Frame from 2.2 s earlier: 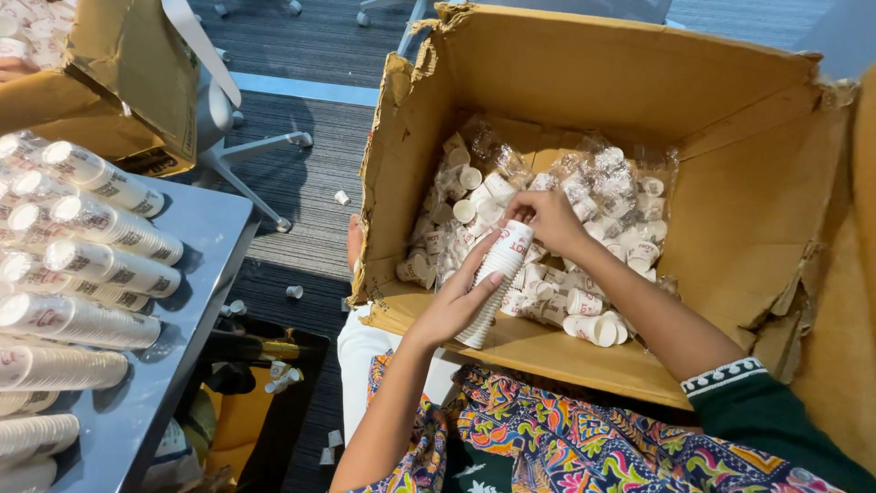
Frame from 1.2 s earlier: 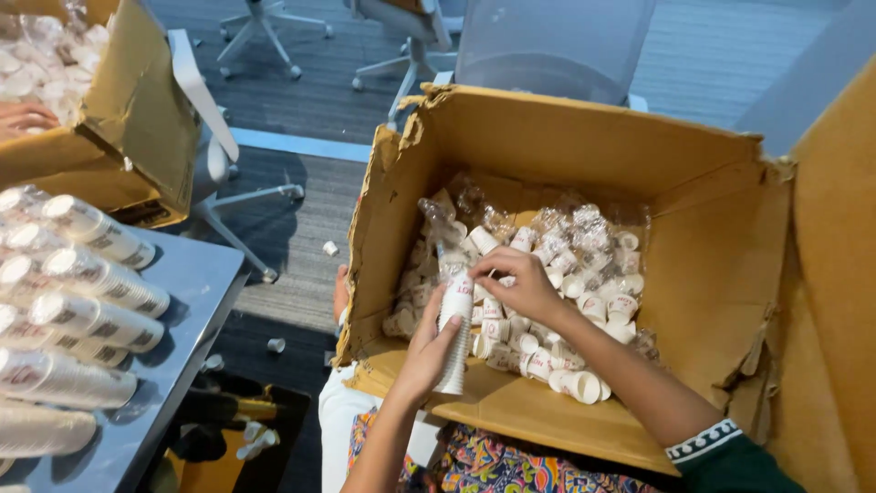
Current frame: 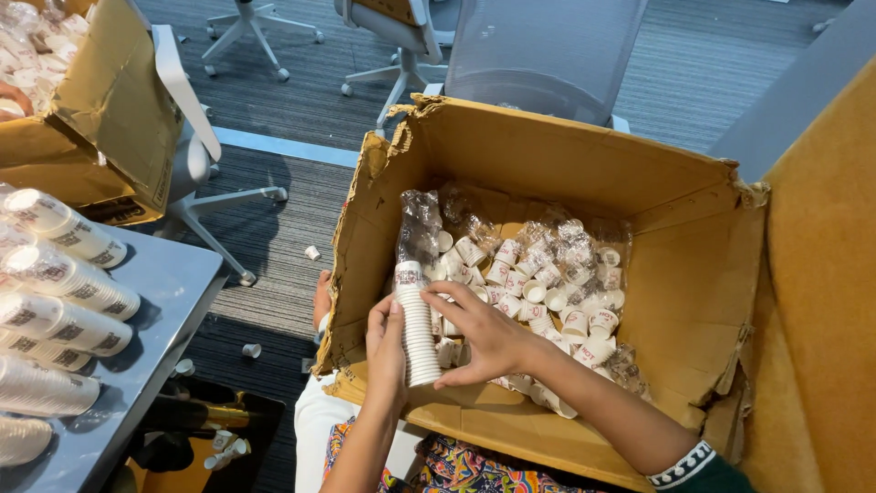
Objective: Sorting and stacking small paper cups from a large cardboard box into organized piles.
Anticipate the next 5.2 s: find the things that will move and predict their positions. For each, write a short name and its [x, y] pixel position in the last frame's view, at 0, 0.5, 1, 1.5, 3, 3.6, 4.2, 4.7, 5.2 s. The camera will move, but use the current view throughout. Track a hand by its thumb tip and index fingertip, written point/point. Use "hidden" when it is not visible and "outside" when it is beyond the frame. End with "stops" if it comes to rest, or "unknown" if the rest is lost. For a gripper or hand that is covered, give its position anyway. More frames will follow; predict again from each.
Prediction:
stack of white paper cups: [416, 323] [422, 323] [420, 318] [416, 314] [436, 284] [432, 278] [423, 292] [405, 299] [400, 313]
clear plastic sleeve: [418, 233] [406, 238] [411, 228] [398, 232] [436, 284] [434, 282] [424, 294] [405, 299] [400, 313]
left hand: [394, 304]/[402, 296] [390, 302]/[395, 308] [397, 302]/[391, 289] [389, 305]/[393, 306] [458, 342]/[458, 345] [426, 320]/[406, 291] [437, 342]/[449, 304] [400, 322]/[405, 292] [409, 320]/[413, 303]
right hand: [440, 387]/[426, 293] [453, 378]/[431, 290] [450, 375]/[426, 292] [446, 369]/[427, 293] [481, 297]/[482, 288] [463, 304]/[475, 304] [473, 322]/[476, 319] [435, 341]/[418, 327] [435, 334]/[430, 323]

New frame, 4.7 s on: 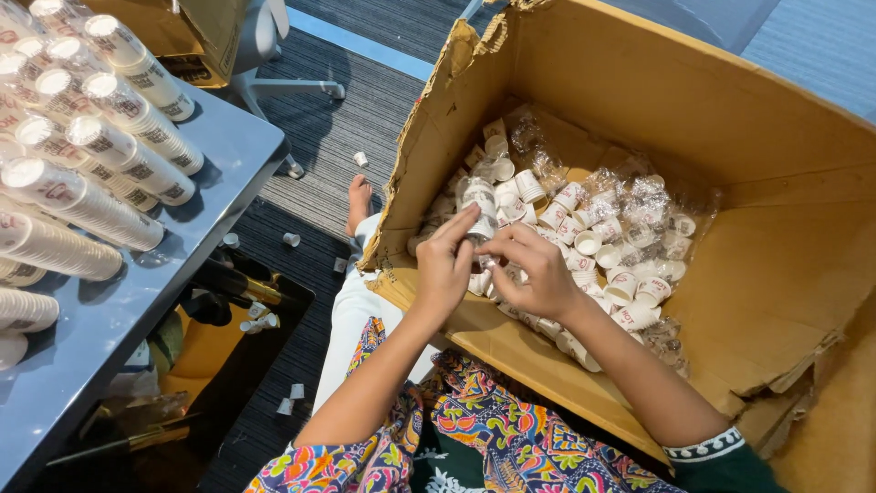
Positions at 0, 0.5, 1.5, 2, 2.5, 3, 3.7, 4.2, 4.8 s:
stack of white paper cups: [478, 216] [468, 230] [382, 209] [70, 294] [82, 270] stops
clear plastic sleeve: [478, 216] [468, 230] [382, 209] [70, 294] [82, 270] stops
stack of white paper cups: hidden hidden hidden hidden hidden hidden [530, 198] [591, 169] [473, 239]
left hand: [463, 241]/[474, 210] [473, 240]/[482, 223] [390, 230]/[378, 196] [143, 288]/[61, 306] [87, 271]/[27, 304] [498, 253]/[509, 224] [509, 297]/[505, 264] [504, 264]/[490, 221] [479, 238]/[468, 220]
right hand: [498, 267]/[485, 249] [497, 261]/[494, 248] [535, 236]/[546, 227] [533, 232]/[544, 219] [520, 244]/[520, 211] [536, 314]/[522, 297] [535, 206]/[542, 176] [580, 186]/[613, 153] [530, 220]/[534, 207]

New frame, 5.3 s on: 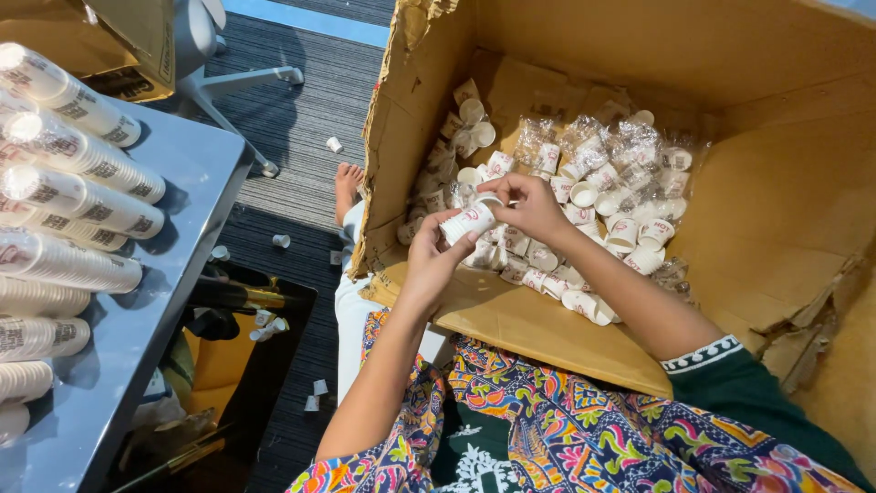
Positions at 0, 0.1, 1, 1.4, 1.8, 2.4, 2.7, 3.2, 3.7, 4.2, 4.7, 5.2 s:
stack of white paper cups: [465, 223] [461, 221] [459, 224] [463, 232] [448, 230] [455, 224] [460, 221] [469, 228] [463, 223] [490, 233] [497, 242] [473, 227]
small white paper cup: hidden [500, 166] [504, 175] [482, 225] hidden hidden hidden hidden hidden hidden hidden hidden
small white paper cup: hidden hidden hidden hidden hidden [496, 170] [472, 205] [481, 213] [476, 205] hidden hidden hidden
few nested paper cups: hidden hidden hidden hidden hidden hidden hidden hidden [522, 173] [540, 211] [521, 225] hidden
small white paper cup: hidden hidden hidden hidden hidden hidden hidden hidden hidden [540, 160] [526, 167] [482, 195]
left hand: [476, 238]/[463, 214] [468, 231]/[453, 211] [464, 235]/[455, 214] [472, 236]/[463, 217] [448, 227]/[439, 221] [458, 228]/[452, 211] [465, 232]/[452, 209] [476, 241]/[464, 212] [474, 239]/[463, 204] [495, 259]/[493, 214] [501, 269]/[486, 220] [485, 244]/[466, 197]
right hand: [497, 205]/[512, 207] [495, 210]/[498, 205] [514, 177]/[514, 176] [499, 203]/[490, 210] [520, 248]/[503, 235] [499, 185]/[504, 159] [482, 223]/[486, 200] [547, 217]/[538, 210] [520, 182]/[504, 170] [550, 155]/[525, 155] [518, 165]/[527, 146] [487, 208]/[473, 181]

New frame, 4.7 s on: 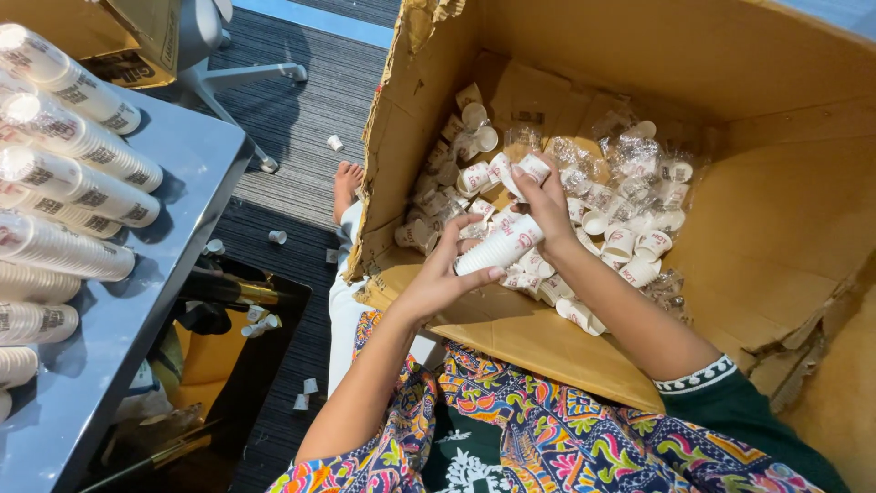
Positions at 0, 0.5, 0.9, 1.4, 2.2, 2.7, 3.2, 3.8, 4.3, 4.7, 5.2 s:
stack of white paper cups: [495, 248] [473, 232] [491, 246] [486, 247] [476, 246] [473, 246] [474, 245] [478, 247] [484, 253] [493, 278] [479, 263]
small white paper cup: [527, 174] [483, 201] hidden hidden hidden hidden hidden hidden hidden hidden hidden
small white paper cup: hidden hidden [516, 206] [512, 195] [484, 215] hidden hidden hidden hidden hidden hidden
bunch of white paper cups: hidden hidden hidden hidden hidden hidden hidden [514, 195] [523, 182] [514, 200] [516, 213]
left hand: [499, 275]/[486, 225] [484, 249]/[466, 202] [493, 267]/[477, 216] [494, 270]/[478, 218] [486, 248]/[466, 205] [481, 250]/[462, 209] [482, 249]/[466, 207] [484, 253]/[469, 211] [488, 250]/[465, 210] [495, 275]/[483, 199] [484, 257]/[490, 214]
right hand: [519, 172]/[528, 153] [487, 214]/[474, 186] [527, 204]/[523, 177] [514, 208]/[515, 184] [521, 220]/[508, 182] [497, 256]/[496, 228] [479, 254]/[482, 208] [508, 203]/[516, 180] [510, 189]/[535, 161] [523, 222]/[517, 180] [527, 207]/[511, 203]

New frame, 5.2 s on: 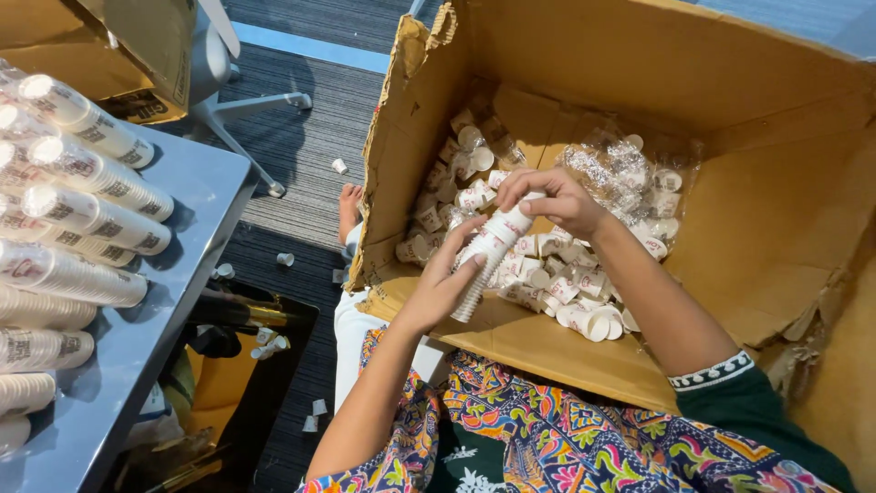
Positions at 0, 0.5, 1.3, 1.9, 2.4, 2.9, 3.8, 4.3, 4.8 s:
stack of white paper cups: [479, 268] [481, 266] [464, 252] [467, 252] [484, 261] [473, 252] [464, 236] [474, 245] [484, 262]
clear plastic sleeve: hidden [593, 169] [549, 143] [603, 133] [589, 144] [566, 158] [517, 203] [512, 207] [495, 195]
left hand: [484, 262]/[489, 221] [490, 263]/[481, 213] [470, 245]/[461, 203] [468, 246]/[455, 202] [485, 260]/[485, 221] [461, 244]/[477, 215] [451, 225]/[477, 222] [460, 235]/[484, 233] [489, 258]/[493, 251]
right hand: [525, 213]/[510, 210] [506, 223]/[470, 189] [570, 166]/[580, 149] [586, 133]/[590, 128] [593, 129]/[592, 134] [569, 142]/[568, 143] [498, 221]/[504, 204] [518, 204]/[514, 202] [518, 191]/[513, 188]

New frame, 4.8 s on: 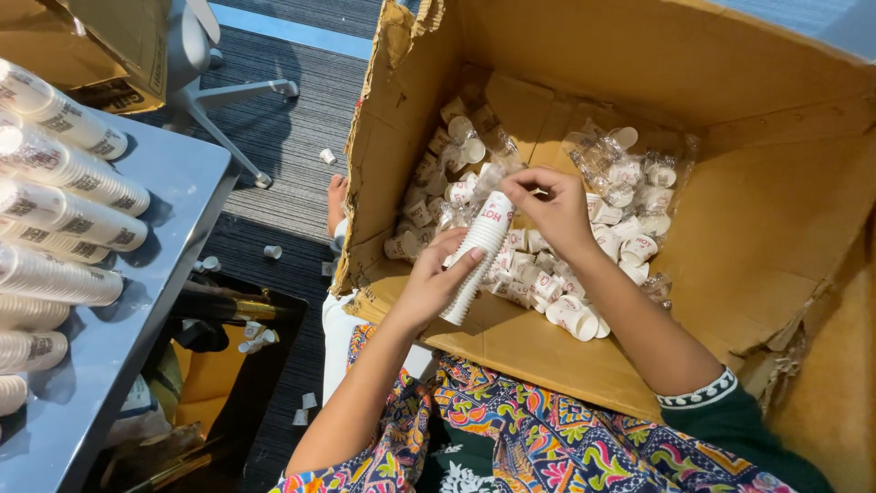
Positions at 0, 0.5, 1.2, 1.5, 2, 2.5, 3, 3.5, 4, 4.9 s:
stack of white paper cups: [475, 259] [447, 237] [467, 201] [476, 227] [479, 236] [492, 248] [492, 242] [475, 238] [451, 244] [430, 224]
clear plastic sleeve: [486, 192] [484, 150] [467, 191] [469, 227] [474, 236] [489, 248] [492, 242] [475, 238] [451, 244] [430, 224]
left hand: [480, 255]/[485, 248] [436, 228]/[453, 239] [454, 240]/[450, 225] [454, 244]/[449, 245] [464, 249]/[457, 251] [484, 266]/[477, 260] [491, 277]/[485, 246] [465, 252]/[458, 227] [434, 256]/[443, 229] [410, 218]/[436, 221]
right hand: [510, 187]/[504, 184] [480, 247]/[463, 235] [497, 236]/[493, 203] [502, 234]/[514, 222] [498, 240]/[515, 226] [495, 243]/[506, 234] [494, 236]/[509, 222] [489, 238]/[500, 234] [470, 269]/[463, 235] [473, 262]/[468, 249]

